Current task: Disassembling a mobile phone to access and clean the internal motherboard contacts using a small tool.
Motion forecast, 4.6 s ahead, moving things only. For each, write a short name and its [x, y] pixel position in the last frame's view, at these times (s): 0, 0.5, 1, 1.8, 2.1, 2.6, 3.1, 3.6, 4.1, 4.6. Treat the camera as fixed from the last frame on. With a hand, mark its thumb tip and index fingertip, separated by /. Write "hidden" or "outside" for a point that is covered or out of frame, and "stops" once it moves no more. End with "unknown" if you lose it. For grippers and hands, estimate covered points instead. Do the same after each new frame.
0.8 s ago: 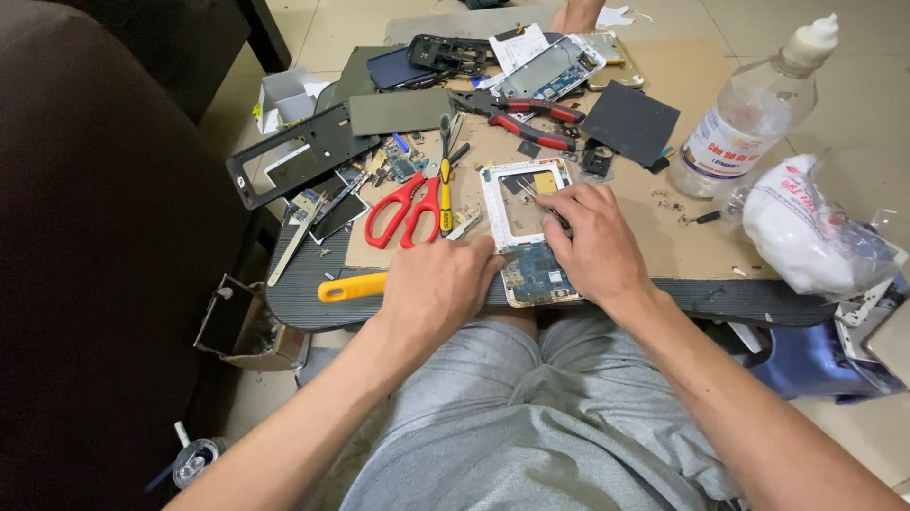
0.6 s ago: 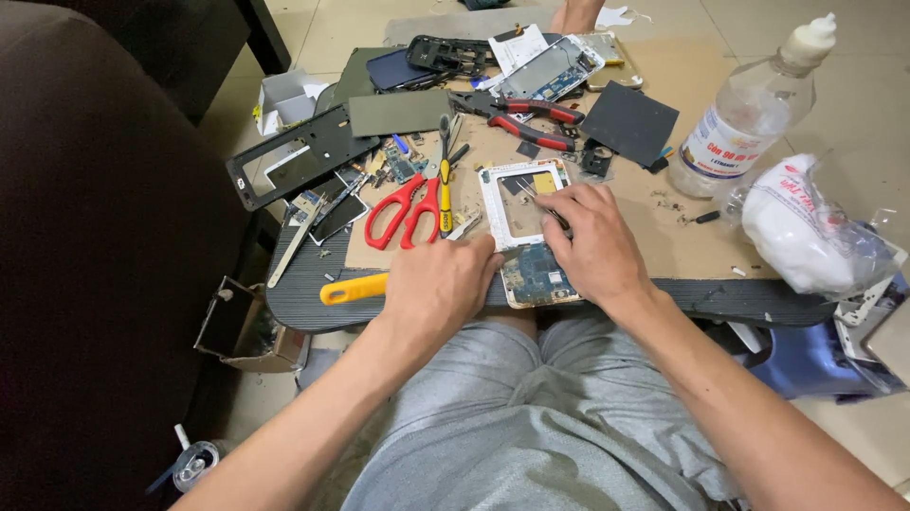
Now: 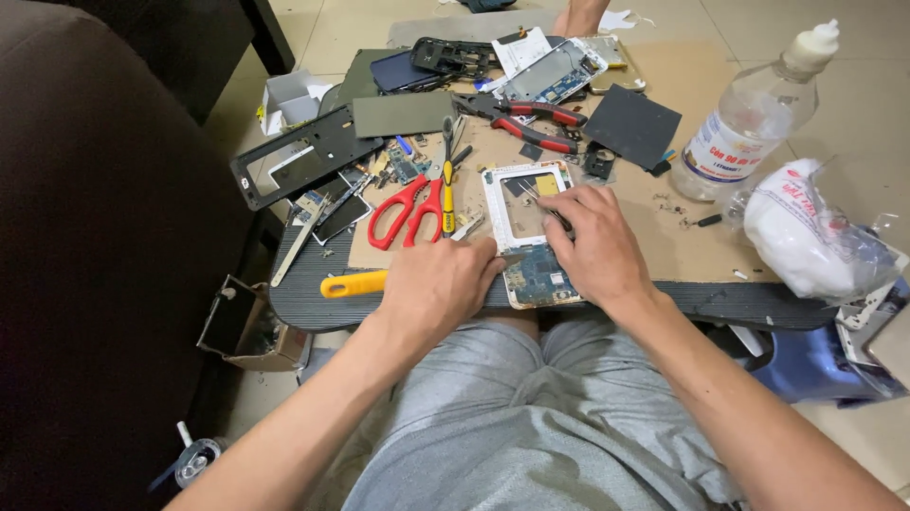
yellow-handled knife: [374, 282] [379, 292] [392, 279] [438, 254] stops
small metal tweezers: [542, 206] [535, 202] [577, 165] hidden hidden hidden [490, 280] [486, 280] [483, 276] [481, 270]
left hand: [490, 262]/[478, 269] [480, 246]/[472, 245] [467, 224]/[473, 219] [498, 247]/[508, 243] [499, 285]/[494, 282] [499, 288]/[487, 286] [503, 287]/[492, 286] [500, 285]/[491, 292] [496, 281]/[488, 284] [491, 275]/[486, 278]
right hand: [548, 217]/[540, 203] [547, 215]/[541, 202] [596, 188]/[583, 184] [562, 216]/[566, 207] [533, 232]/[548, 192] [529, 234]/[544, 201] stops

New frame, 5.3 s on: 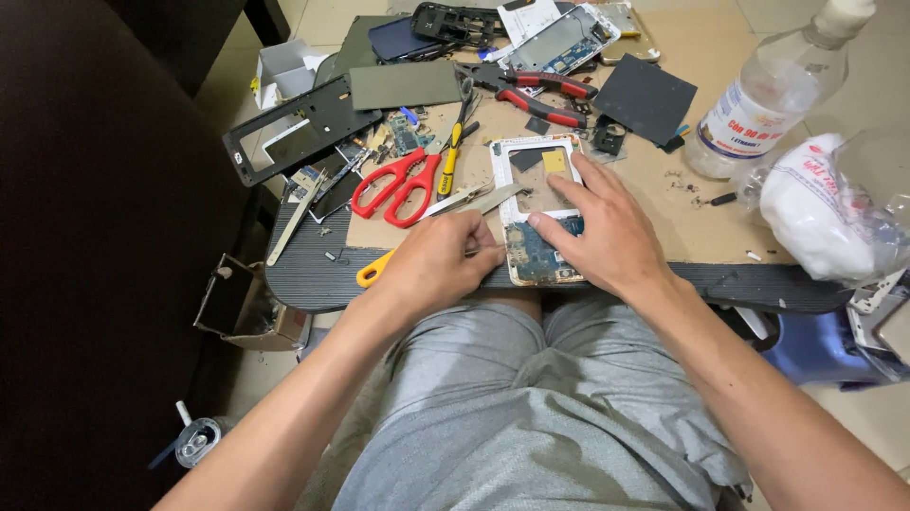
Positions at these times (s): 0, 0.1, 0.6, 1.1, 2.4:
right hand: [534, 217]/[551, 181] [535, 217]/[552, 180] [535, 218]/[552, 181] [536, 219]/[552, 182] [561, 211]/[568, 192]

